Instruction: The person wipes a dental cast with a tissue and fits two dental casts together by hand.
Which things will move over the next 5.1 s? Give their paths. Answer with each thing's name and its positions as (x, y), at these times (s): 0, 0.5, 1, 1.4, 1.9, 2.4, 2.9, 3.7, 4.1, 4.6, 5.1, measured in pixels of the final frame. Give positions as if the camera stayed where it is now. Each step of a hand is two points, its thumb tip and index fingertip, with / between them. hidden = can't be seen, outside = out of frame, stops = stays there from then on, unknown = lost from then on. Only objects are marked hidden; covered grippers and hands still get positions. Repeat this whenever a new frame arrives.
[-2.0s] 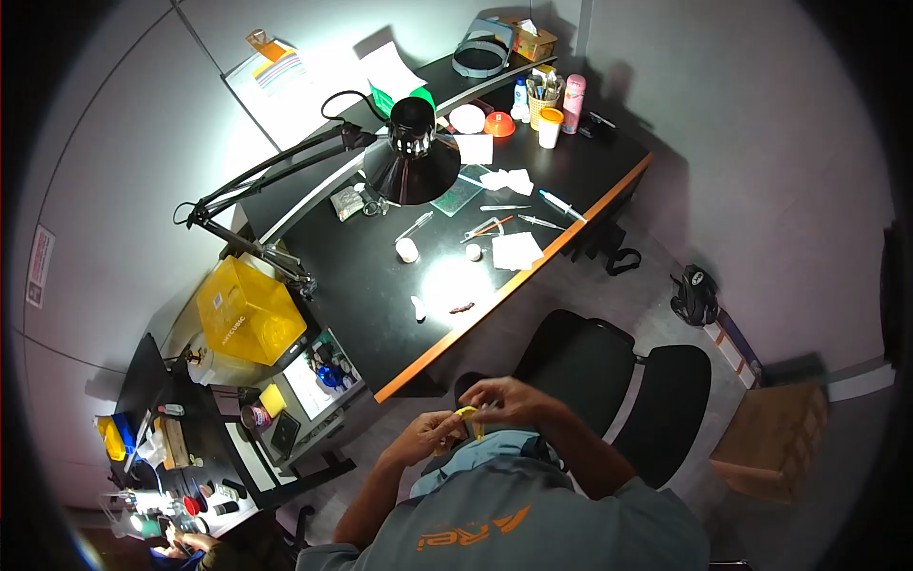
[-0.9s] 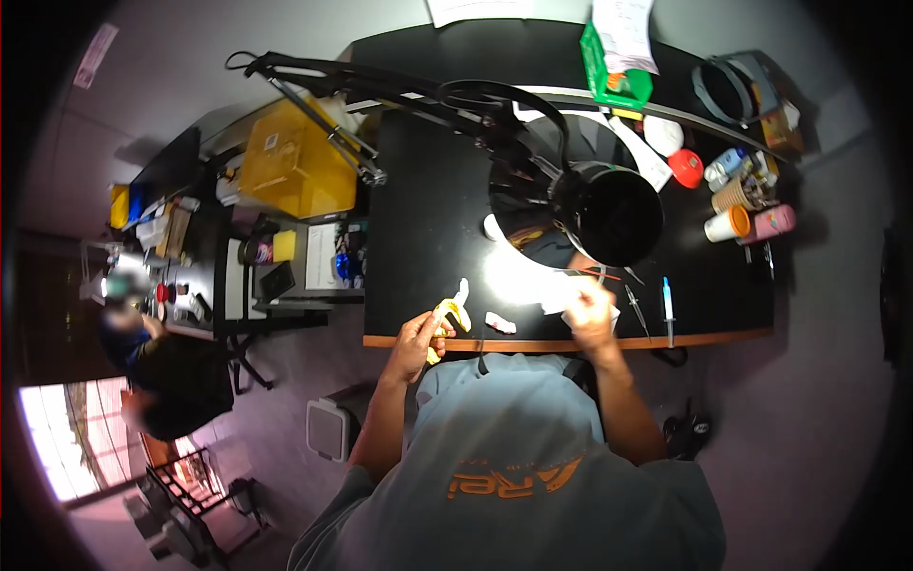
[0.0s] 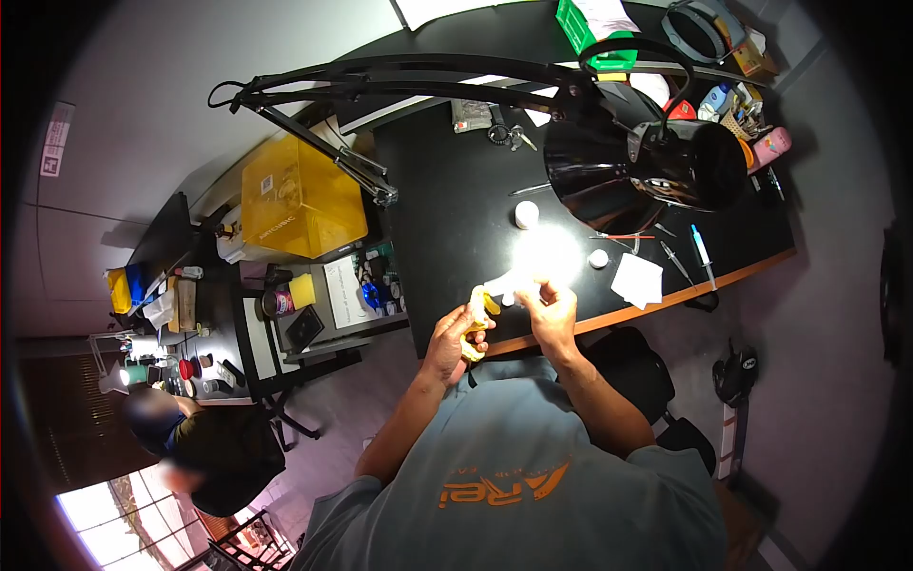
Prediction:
yellow dental cast (slimmer arch): (482, 300) (469, 299) (477, 291) (479, 297) (484, 278) (488, 261) stops
yellow dental cast (thicker arch): (471, 343) (452, 353) (458, 330) (465, 340) (439, 341) (451, 331) (467, 328) (462, 328) (430, 320) stops
crumpled white tissue: (504, 284) (477, 311) (527, 273) (507, 284) (480, 265) (479, 283) (499, 293) (484, 302) (474, 298) (430, 334) (445, 323)
left hand: (470, 305)/(486, 310) (468, 323)/(471, 329) (461, 304)/(475, 310) (468, 307)/(484, 316) (428, 310)/(452, 313) (431, 299)/(465, 303) (431, 286)/(479, 295) (422, 292)/(474, 281) (385, 281)/(446, 281) (402, 292)/(445, 292) (411, 285)/(428, 281)
right hand: (519, 289)/(519, 283) (473, 313)/(475, 307) (515, 281)/(515, 283) (498, 290)/(496, 284) (492, 258)/(496, 252) (498, 278)/(491, 268) (503, 290)/(497, 280) (486, 305)/(482, 298) (491, 295)/(489, 289) (448, 332)/(438, 328) (463, 322)/(464, 319)

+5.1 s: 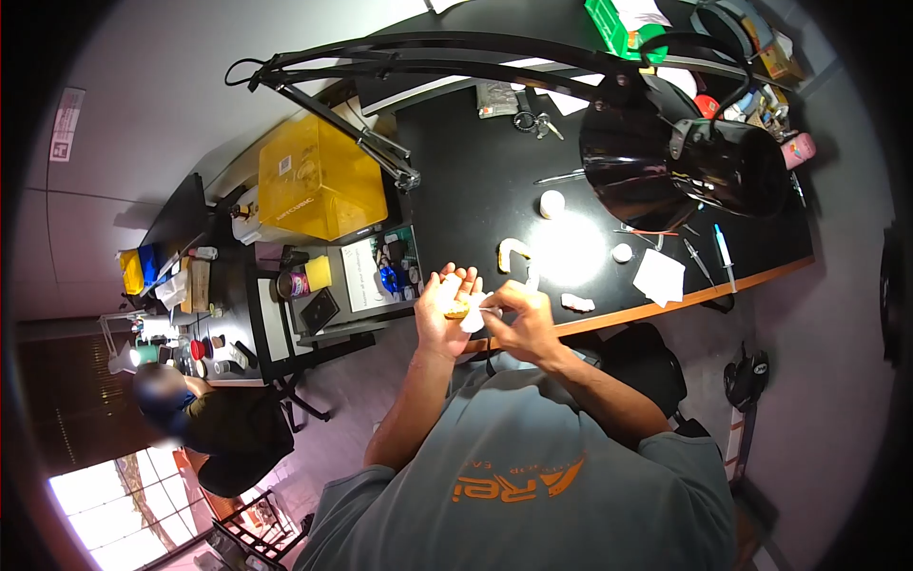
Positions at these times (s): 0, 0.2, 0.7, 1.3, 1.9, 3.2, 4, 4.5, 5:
yellow dental cast (thicker arch): (452, 303) (454, 306) (471, 294) (477, 318) (500, 332) (505, 340) (505, 323) (520, 303) (518, 302)
crumpled white tissue: (474, 314) (466, 316) (467, 307) (486, 308) (518, 333) (518, 352) (493, 306) (496, 296) (509, 309)
left hand: (433, 272)/(450, 268) (428, 267)/(444, 265) (450, 279)/(475, 271) (474, 287)/(492, 286) (485, 279)/(527, 292) (503, 323)/(519, 322) (479, 304)/(486, 291) (484, 305)/(484, 296) (505, 303)/(503, 297)
right hand: (485, 311)/(486, 308) (482, 317)/(485, 316) (468, 312)/(473, 302) (499, 319)/(496, 312) (512, 330)/(502, 310) (526, 338)/(525, 327) (523, 329)/(518, 312) (526, 304)/(527, 294) (519, 310)/(527, 305)

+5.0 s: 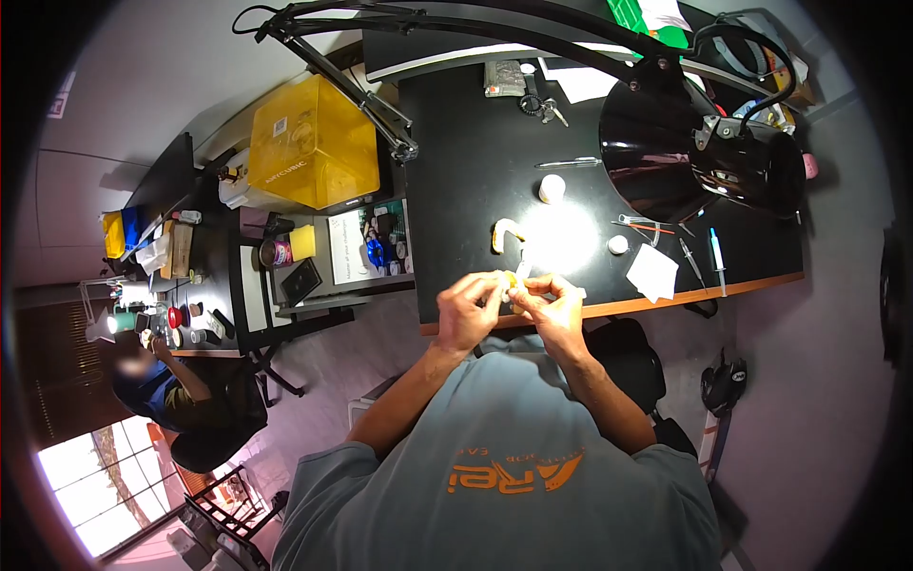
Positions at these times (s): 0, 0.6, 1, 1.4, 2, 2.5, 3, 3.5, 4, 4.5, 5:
yellow dental cast (thicker arch): (512, 283) (512, 288) (493, 279) (496, 289) (487, 287) (484, 273) stops
crumpled white tissue: (504, 290) (498, 285) (507, 285) (506, 291) (529, 306) (645, 278) (607, 245) (552, 273) (630, 260) (645, 239) (676, 286)
left hand: (500, 283)/(499, 277) (483, 274)/(496, 272) (488, 273)/(500, 267) (490, 281)/(503, 265) (477, 283)/(478, 272) (474, 273)/(473, 265) (459, 304)/(436, 297) (487, 381)/(485, 383) (547, 364)/(537, 351) (542, 331)/(535, 324) (541, 310)/(534, 305)
right hand: (513, 291)/(522, 287) (521, 285)/(524, 281) (526, 288)/(521, 273) (515, 297)/(517, 281) (529, 310)/(539, 311) (639, 282)/(640, 277) (603, 247)/(602, 246) (553, 267)/(544, 267) (630, 245)/(630, 258) (646, 233)/(643, 239) (683, 285)/(676, 279)

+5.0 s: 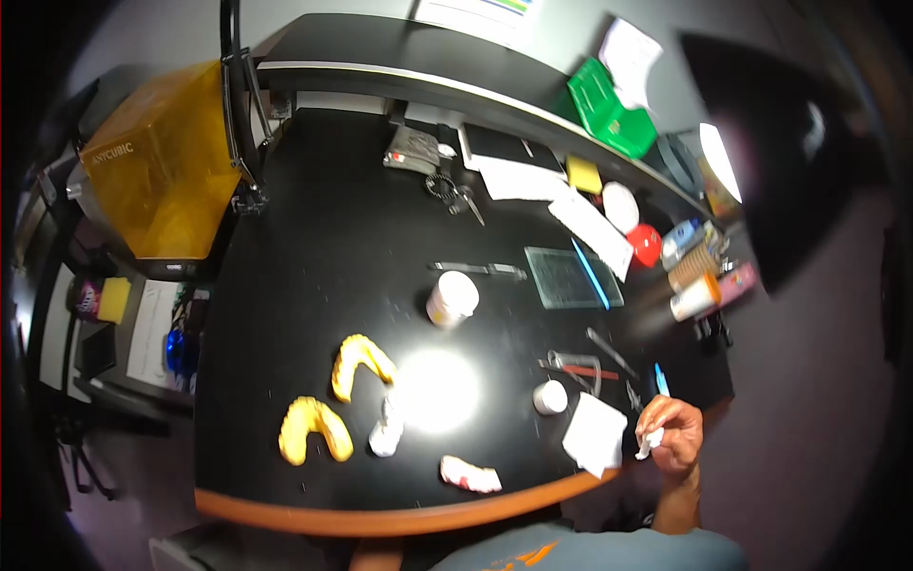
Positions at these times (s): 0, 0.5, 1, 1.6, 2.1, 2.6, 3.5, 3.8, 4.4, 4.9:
crumpled white tissue: (649, 443) (660, 499) (573, 558) (483, 559) (501, 557) (530, 553) (502, 554) (501, 555) (502, 555) (455, 550)
metal wax knife: (633, 398) (633, 398) (633, 398) (633, 398) (628, 460) (537, 542) (647, 416) (648, 397) (657, 406) (657, 406)
stack of white paper squares: (593, 434) (593, 434) (593, 434) (593, 434) (593, 434) (593, 434) (593, 434) (593, 434) (586, 436) (651, 351)
syringe with blue cap: (662, 383) (662, 383) (662, 383) (693, 357) (722, 390) stops
left hand: (400, 482)/(391, 476) (489, 537)/(482, 521) (560, 549)/(559, 521) (500, 542)/(506, 541) (497, 565)/(508, 538) (532, 555)/(541, 537) (510, 550)/(514, 536) (509, 550)/(513, 535) (508, 550)/(512, 537) (460, 547)/(460, 539)
right hand: (659, 439)/(651, 433) (666, 497)/(668, 489) (589, 559)/(592, 551) (668, 382)/(675, 371) (646, 473)/(651, 468) (568, 551)/(573, 541) (665, 431)/(670, 431) (662, 411)/(669, 408) (623, 426)/(626, 422) (678, 350)/(678, 346)

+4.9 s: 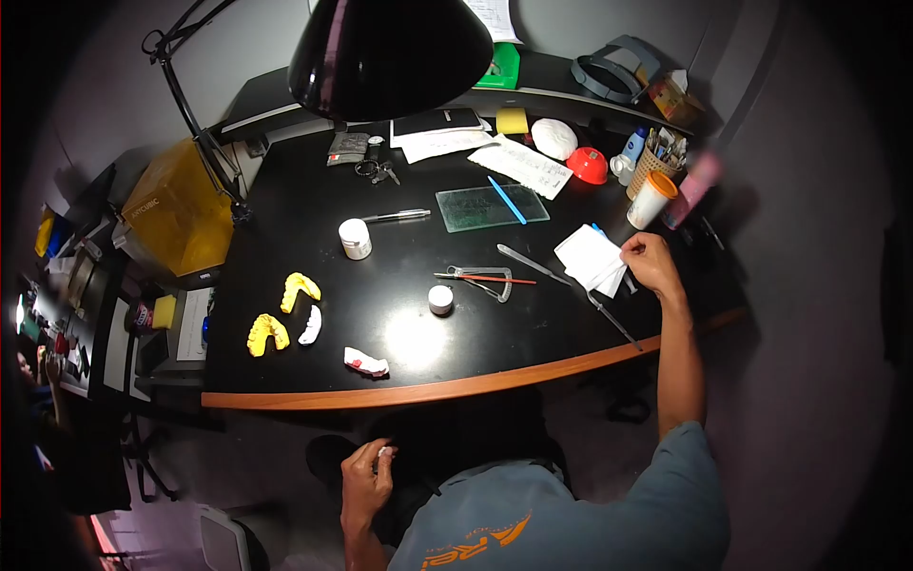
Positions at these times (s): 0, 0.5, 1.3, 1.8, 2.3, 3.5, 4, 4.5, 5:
crumpled white tissue: (385, 453) (351, 461) (296, 369) (300, 363) (306, 355) (305, 363) (298, 371) stops
long white pouch: (522, 166) (519, 163) (520, 145) (412, 152) (436, 129) (425, 126) stops
left hand: (388, 449)/(391, 443) (355, 456)/(356, 446) (297, 357)/(302, 345) (299, 354)/(303, 343) (300, 352)/(303, 343) (305, 353)/(310, 344) (303, 357)/(308, 347) (301, 351)/(302, 344) (296, 350)/(297, 343)
right hand: (625, 254)/(626, 250) (552, 198)/(543, 183) (560, 144)/(555, 149) (453, 167)/(453, 161) (483, 150)/(475, 141) (491, 290)/(488, 268) (638, 242)/(637, 239) (721, 244)/(741, 245) (715, 238)/(728, 239)

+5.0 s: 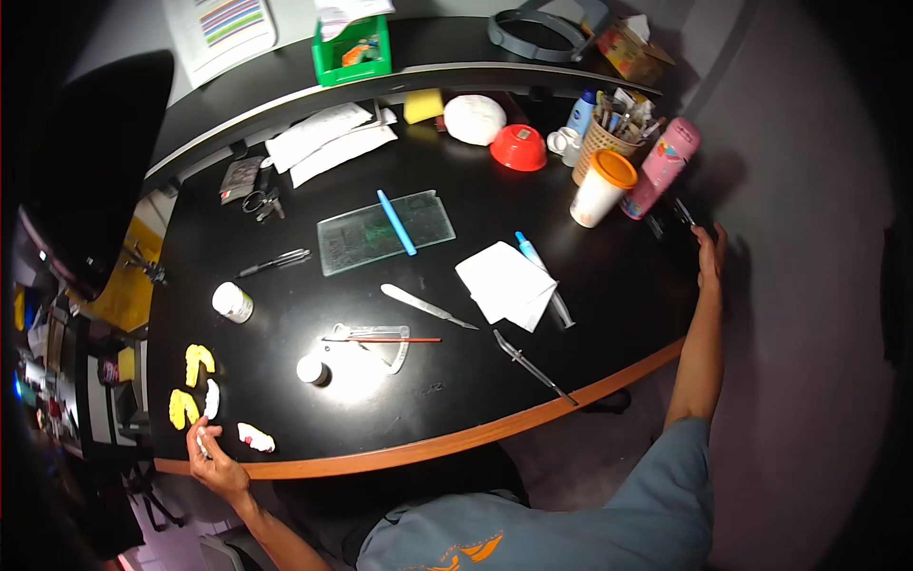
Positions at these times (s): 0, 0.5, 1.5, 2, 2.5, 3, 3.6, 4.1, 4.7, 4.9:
crumpled white tissue: (203, 445) (201, 443) (202, 441) (205, 441) (203, 507) (212, 512) (210, 515) (222, 524) (228, 509) (228, 510)
metal wax knife: (532, 367) (532, 367) (532, 367) (532, 367) (532, 367) (525, 369) (565, 337) (496, 444) stops
thin red brush: (387, 340) (387, 340) (387, 340) (387, 340) (387, 340) (387, 340) (387, 340) (383, 335) (540, 283) (524, 295)
left hand: (199, 429)/(203, 418) (199, 427)/(201, 417) (198, 427)/(201, 417) (202, 428)/(205, 417) (187, 496)/(200, 497) (201, 500)/(215, 505) (203, 505)/(216, 511) (217, 513)/(228, 519) (227, 498)/(238, 504) (226, 499)/(238, 506)
right hand: (694, 226)/(711, 223) (694, 225)/(712, 221) (693, 225)/(714, 224) (716, 225)/(715, 226) (605, 329)/(609, 324) (553, 379)/(558, 383) (590, 331)/(598, 326) (411, 347)/(415, 342) (565, 320)/(568, 324) (546, 329)/(552, 326)

